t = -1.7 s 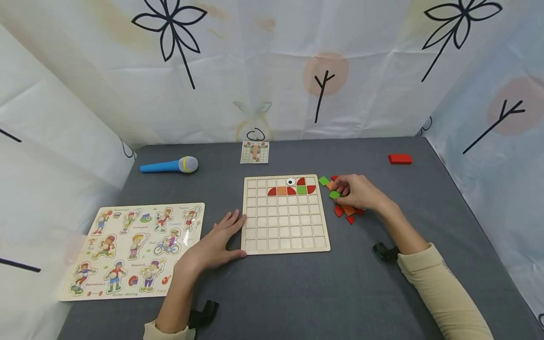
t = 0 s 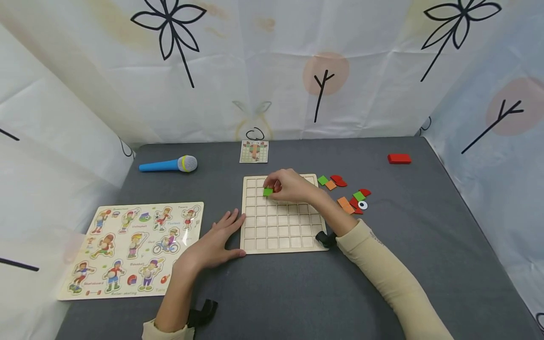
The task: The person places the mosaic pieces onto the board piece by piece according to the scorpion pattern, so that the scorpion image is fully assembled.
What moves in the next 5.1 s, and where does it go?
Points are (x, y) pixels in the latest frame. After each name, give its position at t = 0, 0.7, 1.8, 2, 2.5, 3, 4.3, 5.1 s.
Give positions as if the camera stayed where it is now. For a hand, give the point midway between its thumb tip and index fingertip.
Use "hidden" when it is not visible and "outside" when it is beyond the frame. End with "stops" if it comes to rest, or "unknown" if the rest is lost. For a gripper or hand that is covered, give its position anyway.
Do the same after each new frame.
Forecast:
red quarter-circle mosaic tile: (336, 178) (336, 178) hidden hidden (335, 177) (336, 174) (285, 178) (262, 180)
right hand: (265, 194) (259, 193) (300, 182) (313, 180) (334, 176) (334, 175) (282, 183) (258, 183)

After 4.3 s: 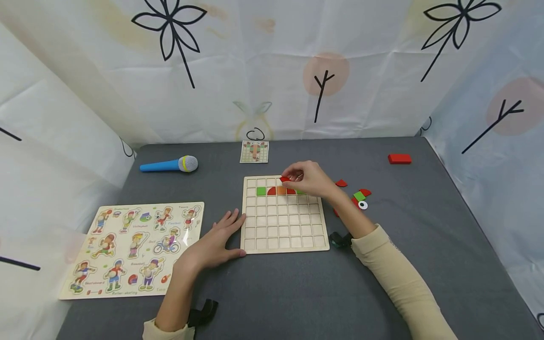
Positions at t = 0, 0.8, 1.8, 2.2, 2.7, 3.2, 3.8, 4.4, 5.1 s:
red quarter-circle mosaic tile: (285, 178) (262, 180) stops
red quarter-circle mosaic tile: (342, 183) (342, 183) (342, 183) (342, 183) (342, 183) (341, 182) (316, 185) (282, 190) (254, 191)
right hand: (282, 183) (258, 183) (281, 177) (314, 178) (339, 183) (340, 185) (315, 189) (281, 193) (251, 194)

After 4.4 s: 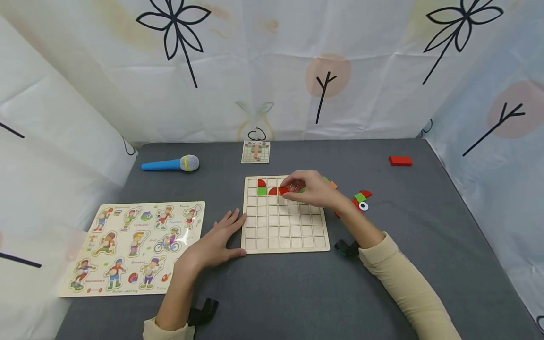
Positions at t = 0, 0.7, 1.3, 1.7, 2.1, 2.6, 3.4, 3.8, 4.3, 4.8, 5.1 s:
red quarter-circle mosaic tile: (284, 190) (255, 191) stops
green square mosaic tile: (326, 179) (326, 179) (326, 179) (326, 179) (326, 179) (325, 180) (324, 181) (325, 179) (315, 182) (288, 196) (282, 200)
right hand: (282, 194) (252, 194) (248, 193) (249, 193) (253, 190) (286, 186) (320, 182) (323, 181) (312, 184) (286, 198) (280, 202)

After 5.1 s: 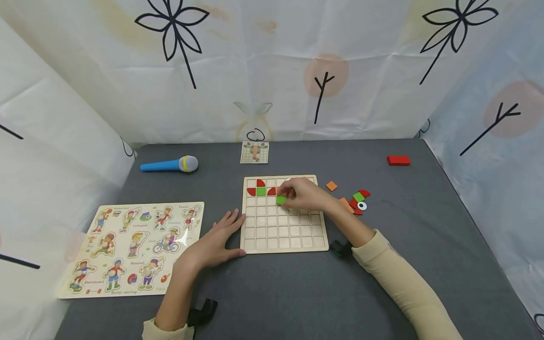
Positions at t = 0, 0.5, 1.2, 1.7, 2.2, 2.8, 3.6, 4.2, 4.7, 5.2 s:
green square mosaic tile: (359, 196) (359, 196) (359, 196) (359, 196) (359, 196) (359, 196) (357, 192) (320, 195) (295, 198) (291, 201)
right hand: (279, 202) (270, 203) (271, 203) (290, 202) (327, 200) (360, 198) (356, 194) (319, 198) (293, 201) (289, 202)

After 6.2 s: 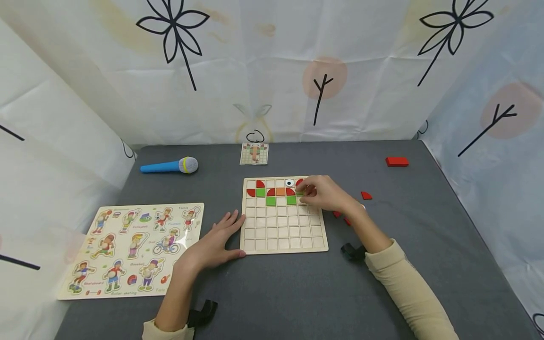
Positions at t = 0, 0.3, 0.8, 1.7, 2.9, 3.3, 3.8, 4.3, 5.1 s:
round black-and-white eye tile: (363, 207) (363, 207) (363, 207) (363, 207) (356, 201) (336, 199) (309, 190) (287, 183) (270, 183)
right hand: (298, 197) (310, 189) (324, 183) (354, 201) (356, 204) (336, 203) (308, 193) (285, 185) (268, 182)

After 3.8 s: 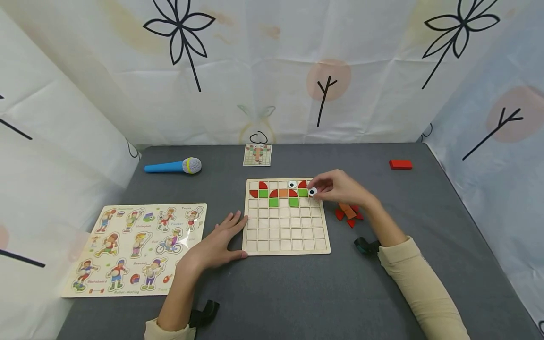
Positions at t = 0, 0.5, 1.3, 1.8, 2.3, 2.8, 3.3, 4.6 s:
round black-and-white eye tile: (312, 192) (290, 184) (273, 184) stops
right hand: (311, 195) (288, 187) (271, 183) (269, 183) (274, 184) (279, 190) (297, 191) (341, 203)

